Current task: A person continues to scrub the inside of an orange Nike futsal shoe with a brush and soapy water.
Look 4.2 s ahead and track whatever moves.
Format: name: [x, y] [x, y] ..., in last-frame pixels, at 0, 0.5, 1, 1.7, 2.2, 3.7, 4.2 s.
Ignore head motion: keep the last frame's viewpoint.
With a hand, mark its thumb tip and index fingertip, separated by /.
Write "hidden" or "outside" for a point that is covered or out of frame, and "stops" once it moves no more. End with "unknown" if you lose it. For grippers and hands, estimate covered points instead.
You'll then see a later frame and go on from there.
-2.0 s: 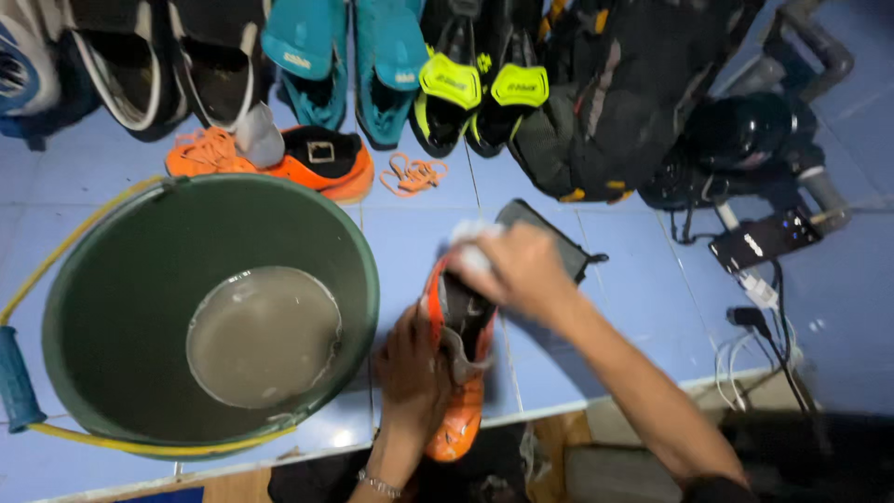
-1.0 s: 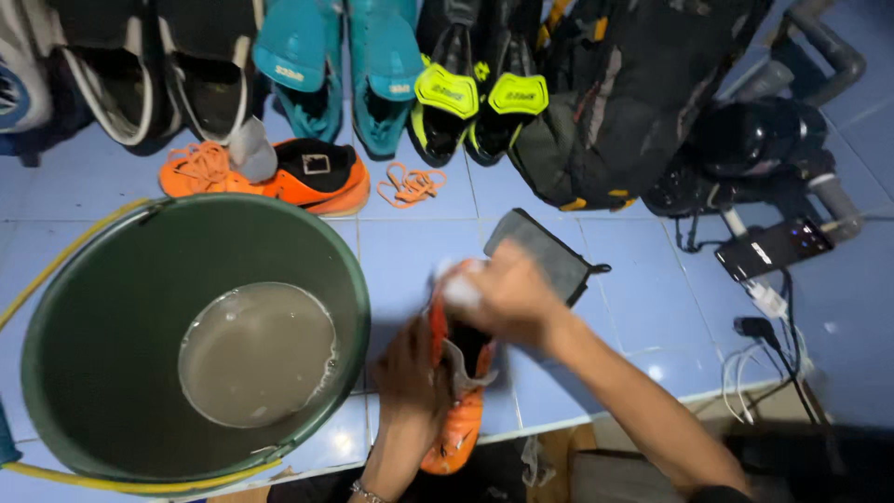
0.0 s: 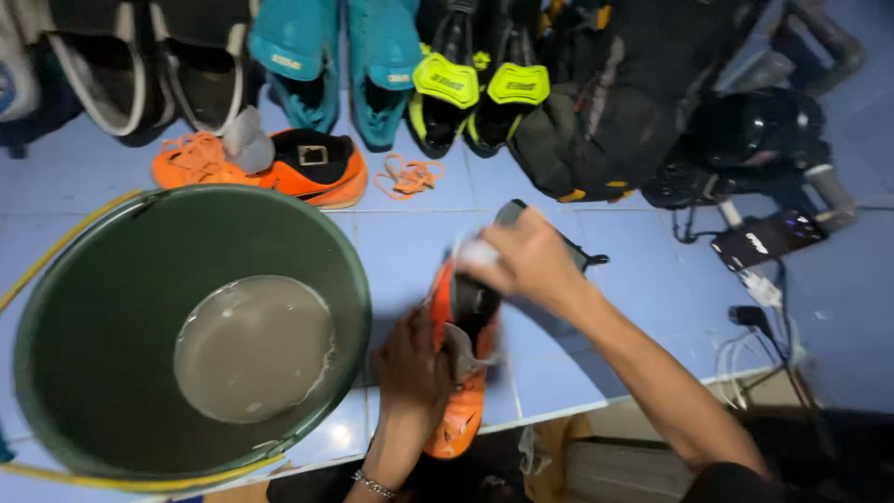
white scrub brush: [476, 250] [503, 230] [517, 222] [508, 229] [497, 235] [585, 248] [555, 265]
left hand: [445, 365]/[429, 316] [446, 367]/[431, 314] [440, 365]/[426, 313] [441, 363]/[424, 309] [431, 363]/[419, 313] [467, 381]/[425, 324] [482, 373]/[495, 312]
right hand: [458, 275]/[487, 257] [479, 246]/[506, 249] [494, 234]/[515, 233] [476, 253]/[503, 254] [472, 255]/[496, 252] [575, 254]/[595, 224] [564, 267]/[559, 242]

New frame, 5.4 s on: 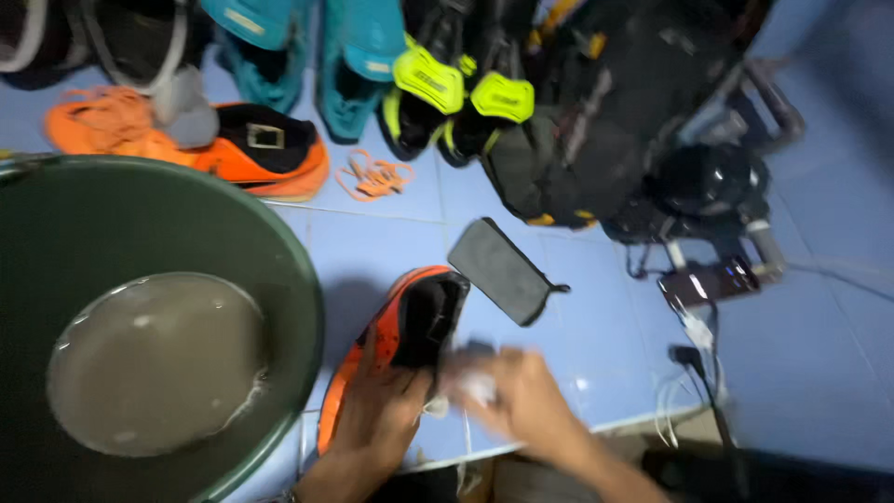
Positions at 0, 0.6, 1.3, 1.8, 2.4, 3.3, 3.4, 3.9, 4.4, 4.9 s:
orange Nike futsal shoe without laces: [395, 359] [396, 352] [397, 360] [406, 363] [396, 365] [408, 355] [404, 356] [407, 349] [407, 352] [416, 348]
white scrub brush: [474, 381] [467, 373] [471, 366] [474, 330] [497, 296] [512, 259] [463, 291] [486, 279] [498, 249] [531, 274]
left hand: [402, 413]/[424, 396] [411, 389]/[427, 378] [423, 397]/[435, 388] [441, 405]/[443, 407] [432, 400]/[438, 390] [434, 393]/[440, 399] [446, 393]/[441, 394] [432, 393]/[450, 393] [427, 388]/[445, 390] [428, 395]/[443, 390]
right hand: [447, 397]/[445, 392] [454, 394]/[461, 375] [464, 375]/[456, 363] [461, 370]/[465, 355] [490, 315]/[496, 299] [491, 273]/[500, 265] [442, 319]/[444, 305] [470, 294]/[479, 283] [487, 268]/[513, 263] [534, 267]/[540, 272]

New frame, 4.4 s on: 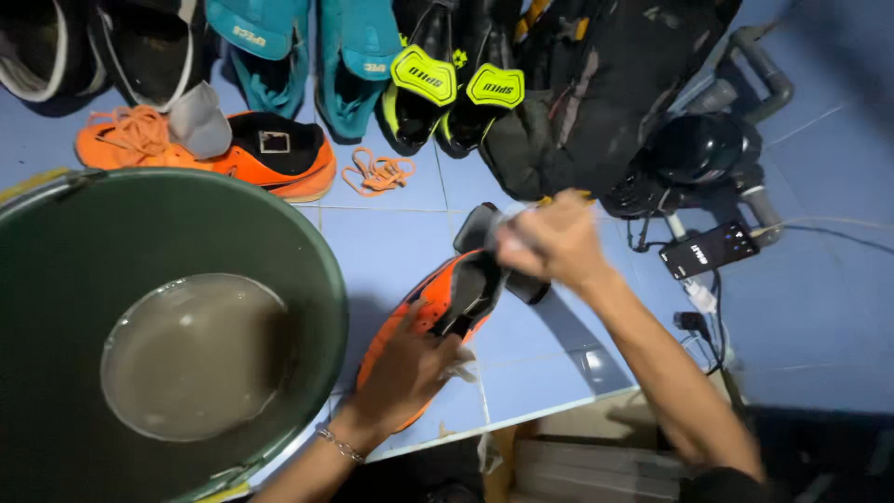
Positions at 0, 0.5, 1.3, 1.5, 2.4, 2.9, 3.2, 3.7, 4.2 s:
white scrub brush: [511, 233] [542, 257] [500, 299] [475, 307] [485, 307] [475, 302] [493, 266] [508, 256] [480, 288]
left hand: [448, 366]/[465, 367] [448, 374]/[463, 369] [446, 393]/[476, 349] [448, 387]/[470, 358] [465, 377]/[486, 351] [456, 352]/[474, 346] [450, 389]/[458, 376] [470, 388]/[457, 382] [479, 388]/[452, 388]
right hand: [501, 251]/[526, 247] [545, 250]/[551, 255] [499, 296]/[504, 293] [452, 318]/[464, 311] [467, 326]/[479, 312] [470, 326]/[476, 311] [493, 276]/[504, 269] [498, 266]/[518, 261] [481, 308]/[497, 307]

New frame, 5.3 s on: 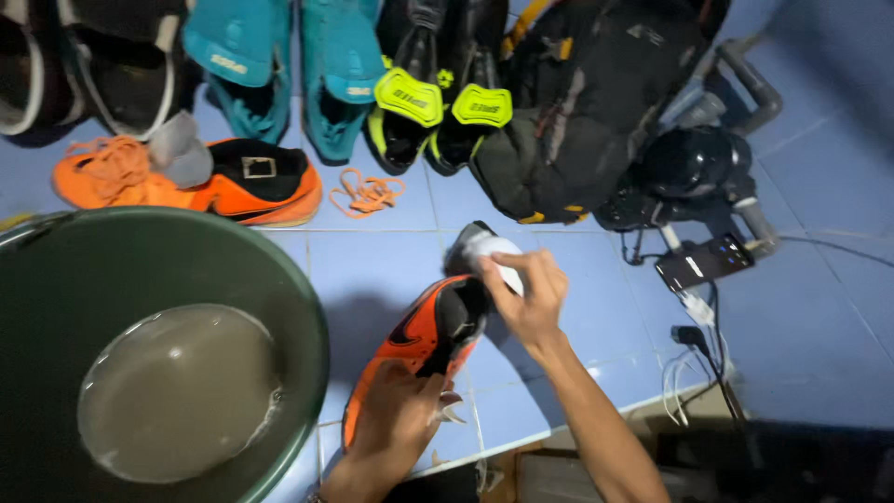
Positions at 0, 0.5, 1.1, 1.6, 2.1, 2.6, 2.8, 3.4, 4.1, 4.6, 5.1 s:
orange Nike futsal shoe without laces: [415, 361] [408, 365] [406, 369] [442, 370] [485, 379] [475, 341] [476, 356] [467, 347] [471, 347] [466, 344] [472, 341]
white scrub brush: [494, 263] [485, 288] [472, 291] [506, 324] [500, 297] [571, 335] [506, 381] [442, 378] [450, 355] [460, 334] [464, 326]
left hand: [456, 403]/[448, 398] [458, 405]/[443, 403] [449, 414]/[442, 410] [530, 488]/[472, 383] [446, 342]/[402, 271] [419, 371]/[402, 336] [453, 426]/[395, 368] [435, 428]/[372, 366] [450, 421]/[382, 359] [453, 420]/[376, 364] [453, 406]/[377, 352]
right hand: [487, 269]/[498, 270] [480, 306]/[496, 307] [475, 305]/[503, 312] [477, 361]/[493, 332] [504, 347]/[486, 332] [591, 370]/[592, 324] [515, 384]/[538, 385] [428, 428]/[459, 406] [456, 387]/[443, 388] [463, 362]/[462, 355] [450, 352]/[461, 332]

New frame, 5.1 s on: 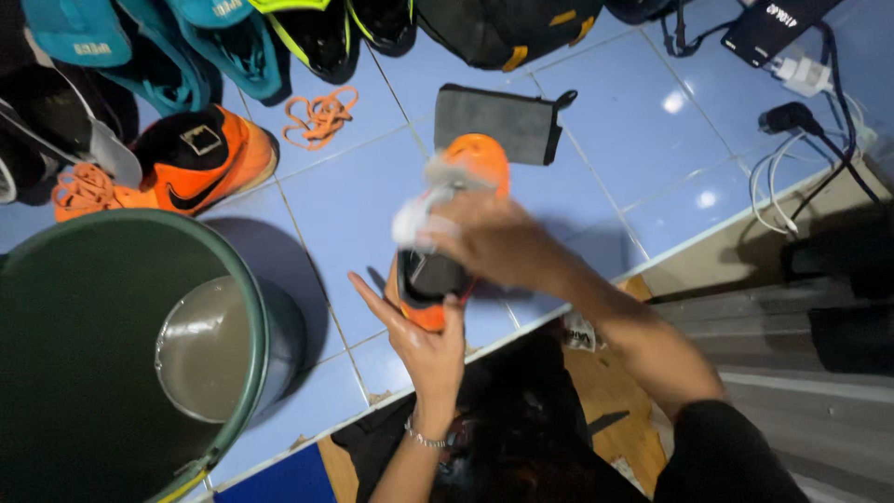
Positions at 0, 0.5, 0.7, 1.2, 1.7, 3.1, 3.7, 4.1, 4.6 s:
white scrub brush: [425, 222] [430, 203] [417, 224] [415, 204] [426, 209] [420, 247] [406, 229] [401, 269] [419, 230]
left hand: [450, 304]/[346, 278] [450, 303]/[344, 279] [449, 307]/[349, 288] [438, 306]/[338, 286] [442, 302]/[350, 277] [452, 300]/[353, 265] [448, 308]/[349, 278] [440, 319]/[345, 290] [446, 307]/[350, 285]
right hand: [418, 254]/[426, 229] [422, 230]/[432, 212] [423, 251]/[427, 223] [403, 233]/[411, 211] [423, 244]/[439, 235] [426, 280]/[441, 280] [421, 238]/[440, 246] [412, 299]/[426, 291] [447, 251]/[447, 245]

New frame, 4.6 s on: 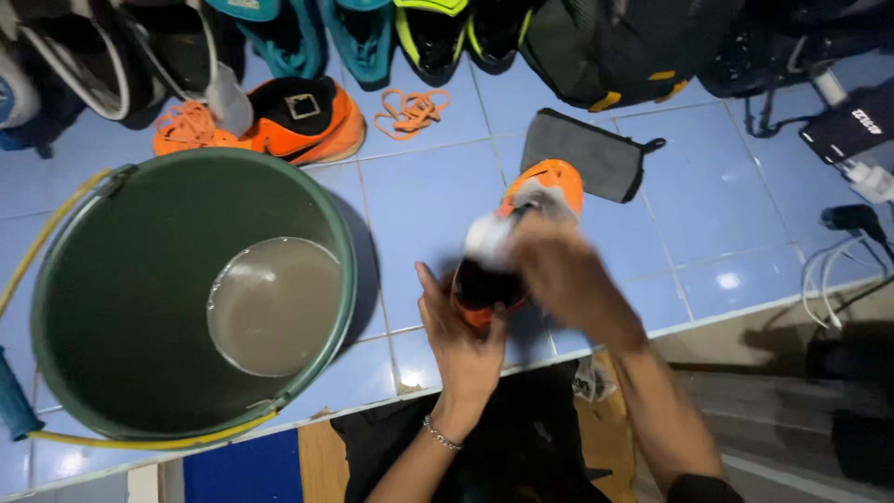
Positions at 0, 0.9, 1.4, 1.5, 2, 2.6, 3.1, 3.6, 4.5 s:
white scrub brush: [493, 239] [497, 289] [500, 301] [505, 285] [565, 220] [627, 301] [562, 299] [553, 274] [557, 250]
left hand: [499, 318]/[417, 274] [524, 342]/[466, 275] [518, 326]/[456, 271] [516, 330]/[453, 269] [520, 359]/[478, 277] [518, 350]/[492, 321] [521, 335]/[525, 317] [520, 334]/[523, 322] [502, 341]/[511, 333]
right hand: [516, 265]/[516, 259] [475, 283]/[528, 300] [483, 300]/[511, 305] [485, 280]/[518, 282] [605, 198]/[558, 228] [656, 332]/[645, 303] [539, 330]/[558, 303] [594, 334]/[548, 309] [573, 295]/[534, 270]

